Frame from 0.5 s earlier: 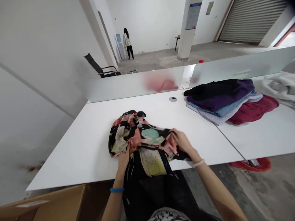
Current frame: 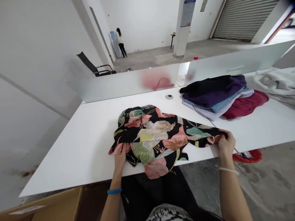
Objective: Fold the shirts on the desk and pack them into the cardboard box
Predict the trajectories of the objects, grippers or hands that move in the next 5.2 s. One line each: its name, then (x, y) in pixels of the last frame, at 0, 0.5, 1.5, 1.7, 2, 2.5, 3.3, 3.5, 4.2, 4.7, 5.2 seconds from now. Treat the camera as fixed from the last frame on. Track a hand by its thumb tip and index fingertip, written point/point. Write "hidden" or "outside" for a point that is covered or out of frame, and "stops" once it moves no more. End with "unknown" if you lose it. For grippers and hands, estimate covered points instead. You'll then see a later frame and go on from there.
black floral shirt: (154, 136) (147, 143) (135, 142) (137, 145) (137, 145) (141, 143) (148, 139) (153, 140) (155, 146) (135, 109) (145, 138)
left hand: (124, 143)/(124, 142) (90, 175)/(88, 175) (146, 158)/(148, 155) (148, 162)/(151, 159) (148, 161)/(151, 154) (158, 155)/(161, 150) (88, 130)/(88, 129) (95, 154)/(95, 150) (140, 132)/(137, 132) (70, 93)/(66, 93) (121, 169)/(123, 165)
right hand: (221, 134)/(217, 129) (220, 133)/(216, 130) (159, 151)/(153, 148) (173, 138)/(168, 132) (199, 116)/(197, 110) (180, 115)/(182, 118) (195, 86)/(188, 85) (206, 91)/(200, 90) (187, 128)/(187, 124) (196, 57)/(191, 55) (176, 134)/(172, 134)

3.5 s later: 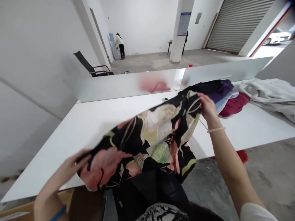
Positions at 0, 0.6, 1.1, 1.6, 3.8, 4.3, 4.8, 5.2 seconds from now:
black floral shirt: (150, 140) (151, 147) (134, 109) (142, 138) (149, 134) (145, 120) (133, 140) (141, 145)
left hand: (91, 153)/(91, 150) (137, 133)/(134, 133) (72, 91)/(68, 91) (117, 169)/(119, 165) (84, 101)/(88, 101) unknown
right hand: (199, 96)/(194, 95) (181, 130)/(181, 126) (191, 66)/(186, 63) (172, 136)/(167, 135) (191, 116)/(186, 115) (264, 58)/(246, 55) (184, 45)/(181, 46) (147, 116)/(147, 110)

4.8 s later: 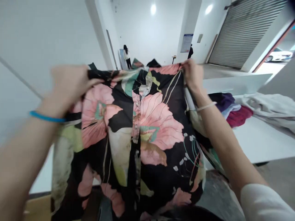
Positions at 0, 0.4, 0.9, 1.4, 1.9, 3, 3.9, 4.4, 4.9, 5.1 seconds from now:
black floral shirt: (136, 144) (143, 151) (141, 151) (140, 146) (139, 146) (141, 149) (140, 145) (140, 142) stops
right hand: (185, 63)/(183, 64) (150, 123)/(151, 118) (146, 122)/(147, 116) (144, 115)/(146, 110) (144, 115)/(145, 110) (139, 111)/(140, 108) unknown

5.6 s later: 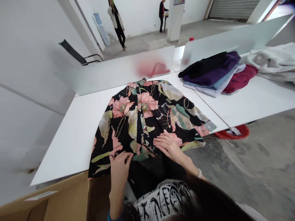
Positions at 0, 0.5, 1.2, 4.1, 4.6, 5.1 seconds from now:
black floral shirt: (142, 120) (143, 119) (145, 118) (147, 121) (152, 117) (144, 118)
left hand: (131, 155)/(133, 155) (131, 152)/(132, 152) (141, 148)/(140, 145) (197, 142)/(199, 130) (199, 144)/(204, 133) (101, 152)/(98, 150)
right hand: (157, 146)/(152, 144) (161, 142)/(154, 137) (154, 153)/(151, 145) (268, 94)/(261, 95) (183, 92)/(181, 91) (135, 90)/(136, 86)

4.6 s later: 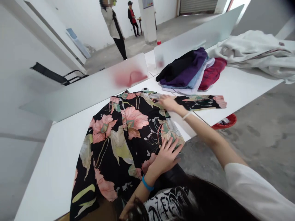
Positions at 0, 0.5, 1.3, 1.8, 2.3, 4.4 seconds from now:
black floral shirt: (129, 138) (123, 139) (130, 139) (132, 141) (133, 137) (124, 141)
left hand: (181, 159)/(183, 145) (69, 204)/(67, 199) outside outside outside/(44, 213) (97, 209)/(100, 205)
right hand: (158, 102)/(157, 101) (112, 108)/(113, 103) (112, 108)/(115, 103) (101, 123)/(98, 120) (100, 149)/(93, 143) (90, 137)/(93, 136)

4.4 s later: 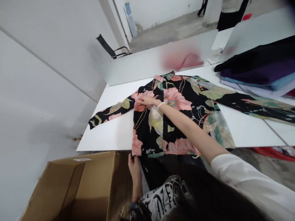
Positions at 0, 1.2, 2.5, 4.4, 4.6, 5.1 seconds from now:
left hand: (136, 153)/(137, 153) (130, 154)/(132, 144) (171, 130)/(173, 125) (156, 127)/(155, 122) (160, 128)/(160, 121) (129, 127)/(130, 124)
right hand: (139, 101)/(139, 101) (174, 152)/(166, 148) (270, 64)/(276, 57) (196, 103)/(196, 106) (197, 100)/(194, 96) (178, 116)/(175, 109)

